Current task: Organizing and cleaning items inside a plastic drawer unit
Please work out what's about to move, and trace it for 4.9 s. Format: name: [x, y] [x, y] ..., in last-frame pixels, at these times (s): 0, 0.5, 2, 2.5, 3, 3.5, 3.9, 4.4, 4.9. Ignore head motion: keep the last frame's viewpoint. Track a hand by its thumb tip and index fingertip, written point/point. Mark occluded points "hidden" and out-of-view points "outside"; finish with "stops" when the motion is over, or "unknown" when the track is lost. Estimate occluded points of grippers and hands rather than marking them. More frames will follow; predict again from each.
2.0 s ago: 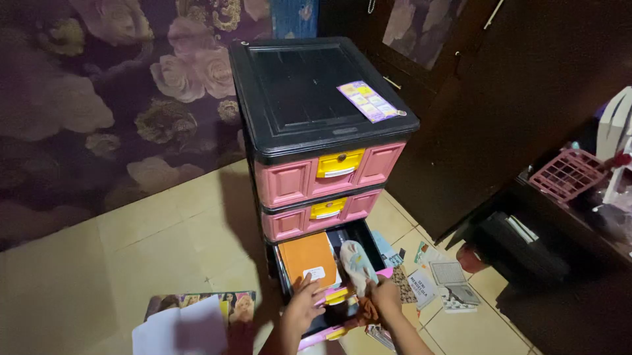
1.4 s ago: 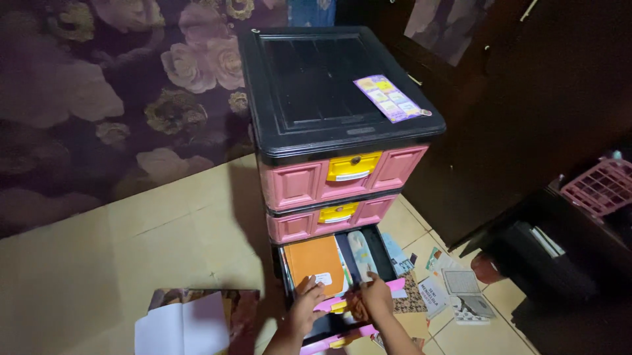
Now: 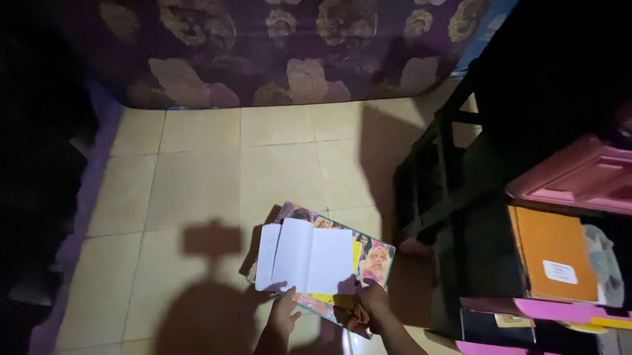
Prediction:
rust-orange cloth: [355, 318] [340, 320] [341, 335] outside outside hidden hidden outside hidden
orange notebook with white label: [313, 258] [307, 263] [330, 271] [348, 270] [467, 206] hidden hidden outside hidden
orange notebook with white label: [268, 256] [257, 259] [292, 268] [302, 258] [391, 164] hidden hidden hidden hidden
yellow workbook: [351, 264] [351, 264] [317, 322] [338, 343] outside hidden hidden outside hidden
left hand: [293, 283]/[295, 282] [267, 287]/[263, 281] [306, 298]/[298, 293] [317, 299]/[317, 284] [401, 281]/[387, 246] unknown
right hand: [355, 288]/[363, 277] [338, 296]/[344, 293] [338, 303]/[348, 298] [357, 319]/[353, 315] [491, 317]/[476, 295] unknown

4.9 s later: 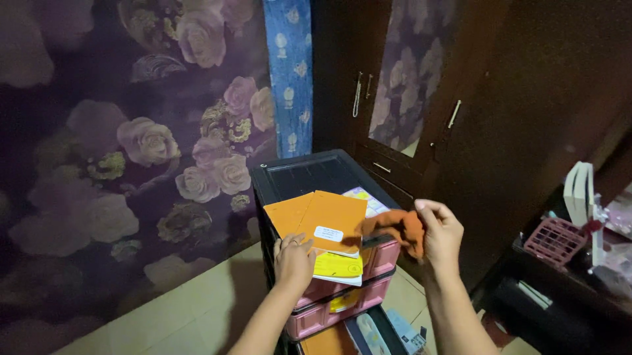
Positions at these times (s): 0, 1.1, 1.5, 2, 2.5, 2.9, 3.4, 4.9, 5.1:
rust-orange cloth: [400, 229] [304, 202] [301, 216] [316, 215] [339, 229] [391, 209] [304, 215] [326, 206] [294, 231]
orange notebook with white label: [334, 222] [336, 206] [341, 204] [342, 209] [346, 216] [348, 197] [298, 232] [305, 232] [313, 229]
orange notebook with white label: [288, 217] [286, 214] [288, 212] [290, 214] [293, 217] [308, 228] stops
yellow workbook: [337, 264] [339, 248] [343, 251] [343, 257] [344, 270] [342, 252] stops
left hand: [313, 253]/[309, 241] [308, 244]/[310, 237] [311, 245]/[312, 237] [317, 247]/[310, 234] [330, 255]/[320, 231] [321, 225]/[318, 221] [296, 240]/[285, 227] [294, 249]/[290, 234] [293, 250]/[289, 232]
right hand: [417, 204]/[414, 204] [316, 209]/[305, 207] [317, 228]/[305, 221] [327, 229]/[323, 232] [352, 243]/[341, 234] [388, 209]/[388, 198] [322, 226]/[310, 214] [331, 225]/[326, 220] [309, 254]/[295, 242]

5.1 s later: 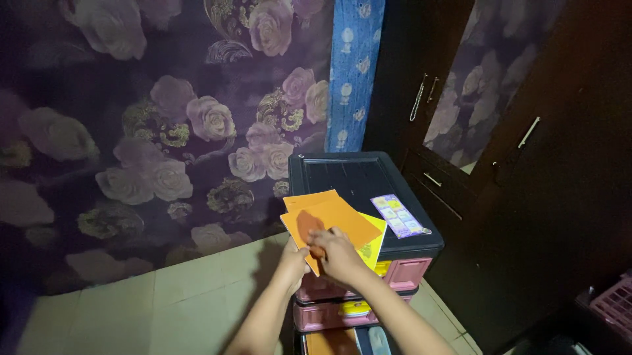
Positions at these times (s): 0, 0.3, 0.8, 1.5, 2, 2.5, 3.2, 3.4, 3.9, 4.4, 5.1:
rust-orange cloth: [310, 228] [356, 215] [364, 234] outside outside outside outside outside [401, 320] [385, 276] [415, 224]
orange notebook with white label: [331, 230] [323, 232] [329, 233] [466, 331] outside outside outside outside [334, 351] stops
orange notebook with white label: [307, 198] [307, 198] [307, 198] [307, 198] [307, 198] [307, 198] [307, 198] [307, 198] [307, 198] [321, 234] [342, 255]
left hand: [309, 247]/[308, 228] [309, 248]/[308, 230] [315, 247]/[316, 235] [408, 341]/[436, 320] outside outside outside outside [312, 302]/[316, 301] [310, 249]/[290, 240] [313, 239]/[311, 231]
right hand: [320, 254]/[309, 239] [357, 232]/[353, 228] [363, 258]/[360, 246] [474, 323]/[464, 331] outside outside outside outside [393, 303]/[397, 305] [381, 263]/[386, 259] [419, 219]/[419, 214]

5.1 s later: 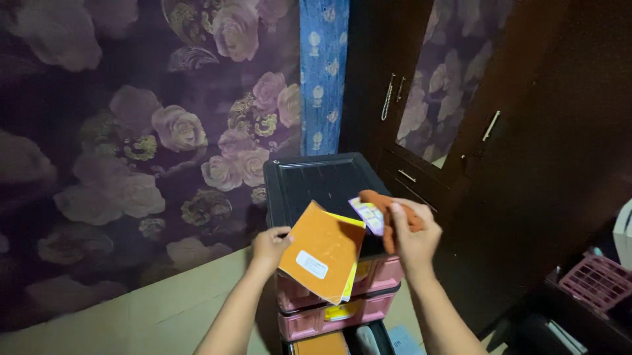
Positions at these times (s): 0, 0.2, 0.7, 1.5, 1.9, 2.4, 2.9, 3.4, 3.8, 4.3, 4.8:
rust-orange cloth: [389, 213] [301, 247] [301, 224] [338, 222] [331, 235] [353, 224] [380, 223] [352, 206] [313, 222] [299, 229] [296, 233]
orange notebook with white label: [322, 251] [326, 247] [326, 249] [320, 252] [323, 247] [321, 245] [328, 224] [304, 230] [315, 244] [320, 241] [319, 239]
left hand: [292, 238]/[289, 231] [291, 255]/[288, 235] [290, 256]/[290, 239] [290, 253]/[289, 240] [292, 251]/[289, 236] [321, 295]/[323, 252] [304, 241]/[309, 236] [282, 237]/[284, 222] [292, 257]/[288, 244] [291, 260]/[293, 246] [289, 259]/[291, 248]
right hand: [393, 208]/[393, 203] [305, 261]/[305, 243] [306, 241]/[299, 232] [341, 246]/[334, 243] [343, 256]/[328, 244] [359, 237]/[351, 228] [378, 221]/[375, 211] [360, 213]/[354, 197] [321, 237]/[315, 231] [322, 255]/[303, 242] [305, 263]/[296, 247]

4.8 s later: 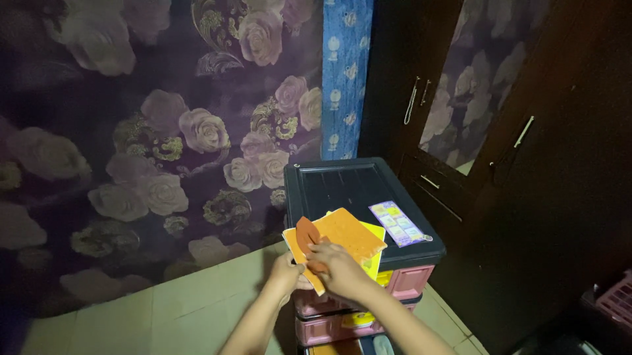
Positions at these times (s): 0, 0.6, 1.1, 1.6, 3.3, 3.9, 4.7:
rust-orange cloth: [309, 240] [326, 246] [391, 250] [474, 312] hidden [384, 348] [360, 260]
orange notebook with white label: [334, 247] [334, 249] [331, 232] [495, 312] outside outside outside
yellow workbook: [369, 251] [369, 251] [369, 251] [369, 251] [369, 251] [369, 251] [329, 262]
left hand: [303, 265]/[305, 254] [305, 265]/[306, 252] [305, 251]/[305, 240] [413, 309]/[424, 289] outside outside/[346, 352] [321, 275]/[325, 286]
right hand: [317, 271]/[309, 255] [339, 280]/[326, 270] [397, 250]/[398, 236] [463, 274]/[455, 286] outside [384, 337]/[388, 348] [360, 248]/[361, 244]

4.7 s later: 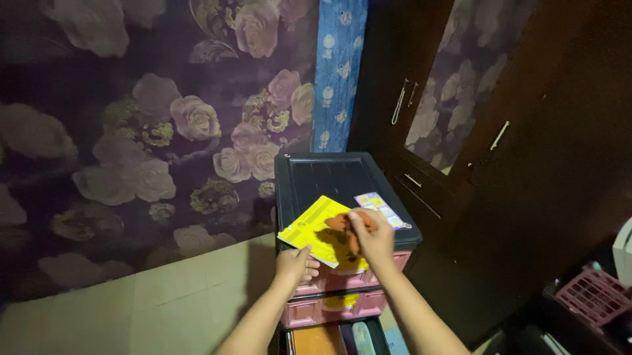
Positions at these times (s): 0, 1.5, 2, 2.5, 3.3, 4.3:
rust-orange cloth: [349, 229] [344, 204] [336, 213] [357, 204] [323, 216] [314, 222]
yellow workbook: [320, 230] [345, 223] [363, 214] [360, 211] [341, 219] [343, 212]
left hand: [310, 248]/[314, 258] [310, 251]/[313, 259] [307, 246]/[301, 242] [307, 237]/[317, 227] [306, 245]/[302, 234] [305, 247]/[303, 235]
right hand: [349, 217]/[350, 215] [338, 220]/[340, 213] [338, 227]/[343, 222] [365, 203]/[361, 199] [318, 232]/[315, 217] [323, 232]/[319, 223]

